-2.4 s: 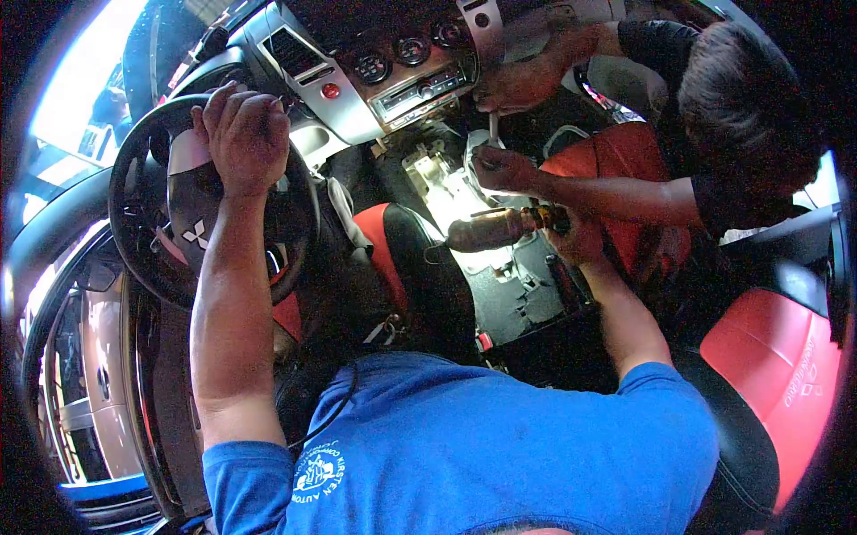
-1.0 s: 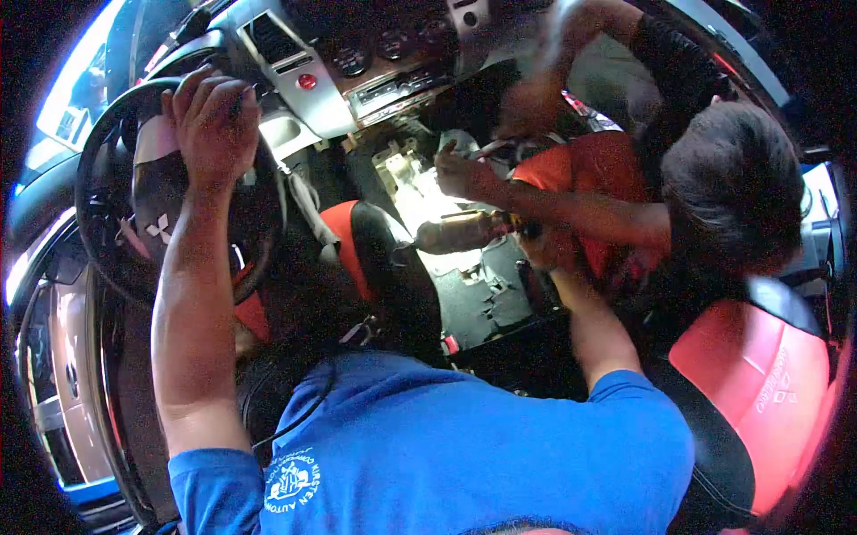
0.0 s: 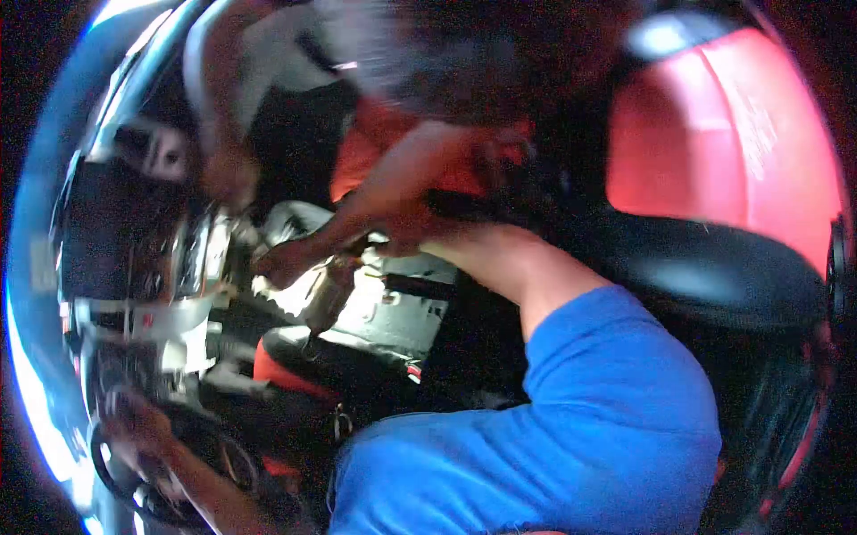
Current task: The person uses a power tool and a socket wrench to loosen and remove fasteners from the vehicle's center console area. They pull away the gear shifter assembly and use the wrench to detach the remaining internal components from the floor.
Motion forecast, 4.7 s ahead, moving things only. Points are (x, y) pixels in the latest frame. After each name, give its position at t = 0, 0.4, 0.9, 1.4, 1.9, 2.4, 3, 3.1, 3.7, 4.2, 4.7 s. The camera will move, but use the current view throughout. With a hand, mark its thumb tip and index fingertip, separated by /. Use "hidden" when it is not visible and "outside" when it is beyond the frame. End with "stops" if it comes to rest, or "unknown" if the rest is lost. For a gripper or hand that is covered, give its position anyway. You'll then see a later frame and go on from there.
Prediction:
left hand: (132, 396)/(119, 383) (123, 384)/(116, 384) stops

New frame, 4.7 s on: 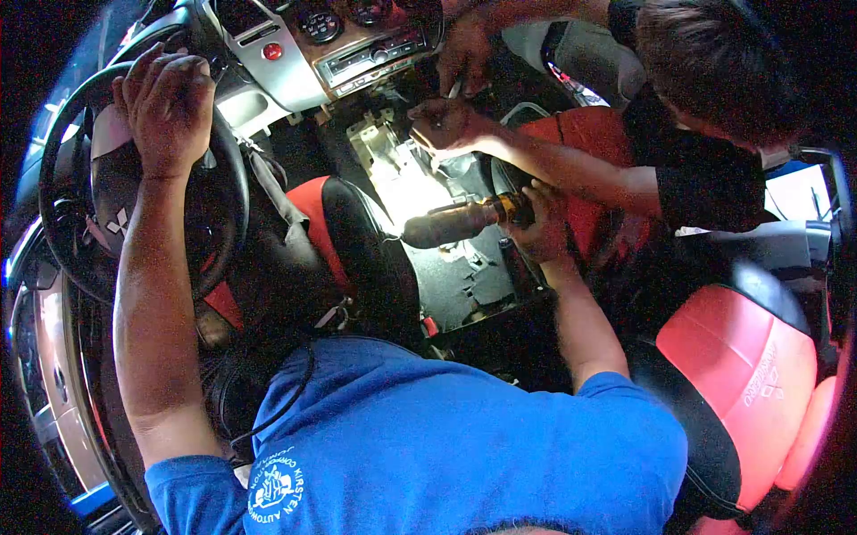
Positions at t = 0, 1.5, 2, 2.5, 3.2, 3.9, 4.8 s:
left hand: (203, 71)/(200, 64) (204, 72)/(200, 65) (205, 74)/(201, 64) (209, 67)/(202, 55) (458, 121)/(447, 108) (451, 127)/(451, 128) (437, 139)/(442, 127)
right hand: (504, 223)/(527, 189) (526, 155)/(534, 139) (508, 126)/(510, 93) (481, 120)/(460, 87) (451, 130)/(442, 100) (456, 99)/(444, 77) (449, 106)/(437, 96)

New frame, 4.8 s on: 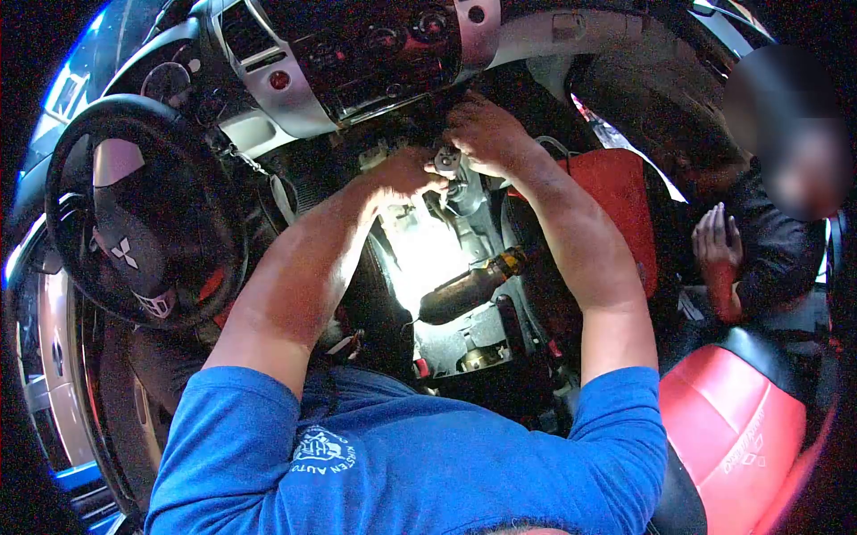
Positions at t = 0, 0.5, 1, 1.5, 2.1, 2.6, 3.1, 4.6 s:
ratchet socket wrench: (450, 150) (436, 153) (426, 158) (414, 158) (424, 164) (431, 174) (444, 180) (520, 186)
left hand: (446, 185)/(453, 169) (436, 187)/(448, 179) (428, 199)/(442, 191) (433, 197)/(443, 186) (434, 195)/(438, 194) (441, 193)/(440, 186) (451, 167)/(455, 166) (451, 181)/(447, 168)
right hand: (461, 149)/(450, 137) (447, 170)/(445, 156) (449, 171)/(447, 156) (440, 180)/(440, 169) (429, 165)/(449, 170) (438, 164)/(457, 173) (459, 178)/(483, 176) (511, 197)/(529, 189)

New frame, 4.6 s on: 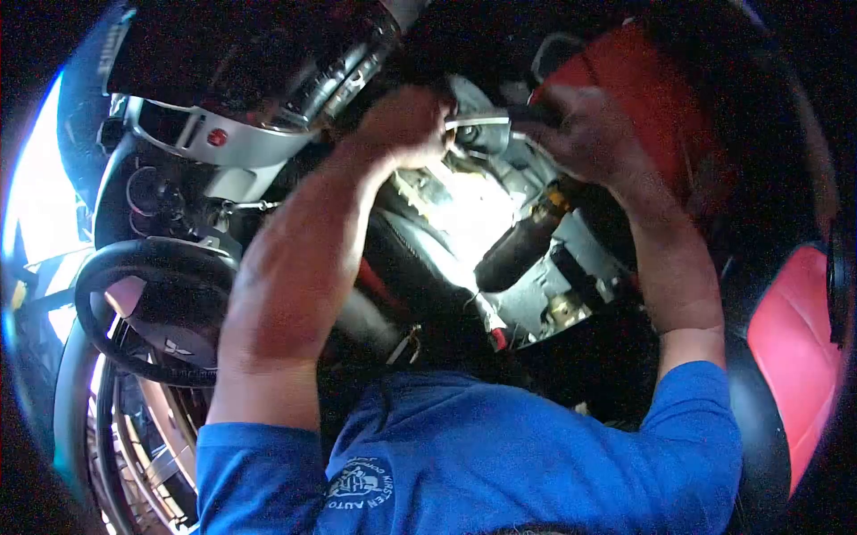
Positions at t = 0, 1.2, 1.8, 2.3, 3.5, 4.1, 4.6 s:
ratchet socket wrench: (498, 122) (449, 107) (467, 91) (503, 113) (537, 74) (457, 83) (460, 91)
left hand: (447, 134)/(438, 121) (452, 136)/(443, 107) (474, 124)/(469, 102) (488, 140)/(510, 112) (483, 98)/(476, 87) (452, 84)/(460, 60) (179, 165)/(155, 142)
right hand: (517, 128)/(537, 109) (457, 105)/(437, 93) (485, 93)/(472, 79) (530, 138)/(516, 121) (547, 85)/(560, 71) (471, 117)/(467, 82) (465, 108)/(472, 77)

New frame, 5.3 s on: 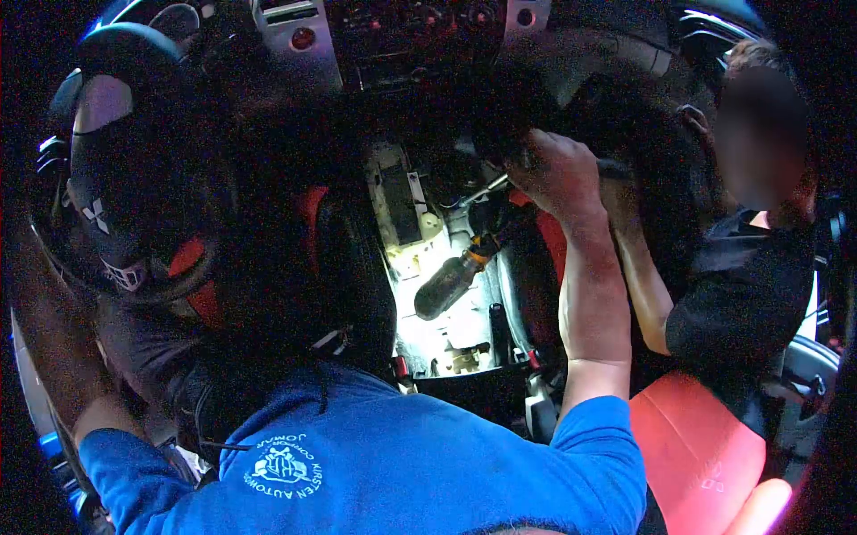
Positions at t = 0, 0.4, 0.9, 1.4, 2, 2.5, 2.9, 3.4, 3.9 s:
ratchet socket wrench: (520, 158) (582, 125) (480, 95) (501, 128) (494, 149) (493, 131) (487, 124) (480, 105) (487, 104)
right hand: (511, 163)/(532, 149) (557, 120)/(586, 104) (462, 94)/(489, 79) (495, 140)/(513, 132) (481, 158)/(500, 151) (482, 140)/(501, 135) (478, 125)/(496, 122) (468, 124)/(471, 109) (484, 121)/(484, 100)

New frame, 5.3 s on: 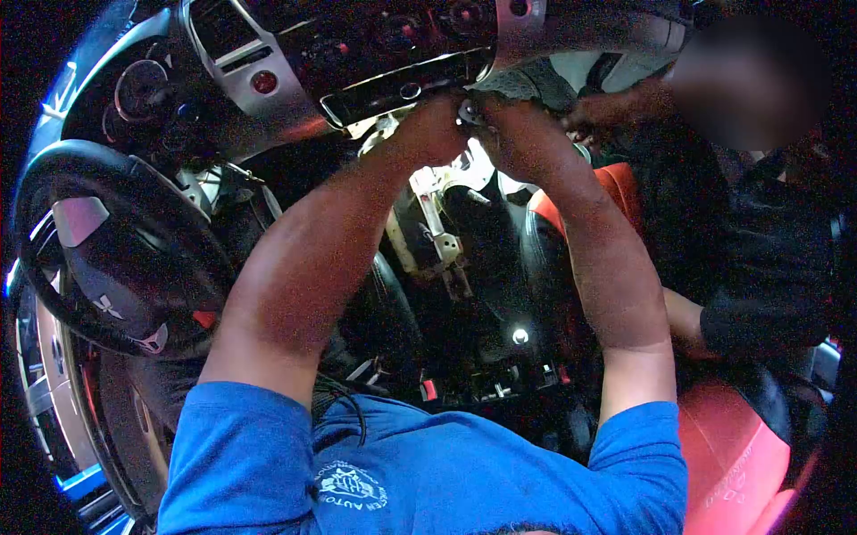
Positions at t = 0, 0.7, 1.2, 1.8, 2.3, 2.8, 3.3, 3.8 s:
ratchet socket wrench: (473, 116) (454, 128) (463, 137) (466, 147) (469, 142) (565, 152) (558, 282) (515, 289)
left hand: (468, 123)/(476, 108) (448, 141)/(454, 123) (433, 141)/(441, 135) (431, 130)/(436, 120) (425, 139)/(427, 132) (504, 137)/(511, 117) (458, 314)/(482, 291) (467, 311)/(474, 298)
right hand: (476, 129)/(475, 111) (461, 147)/(454, 123) (486, 170)/(477, 133) (483, 186)/(487, 175) (494, 175)/(492, 153) (595, 226)/(597, 185) (624, 326)/(624, 314) (574, 327)/(575, 310)

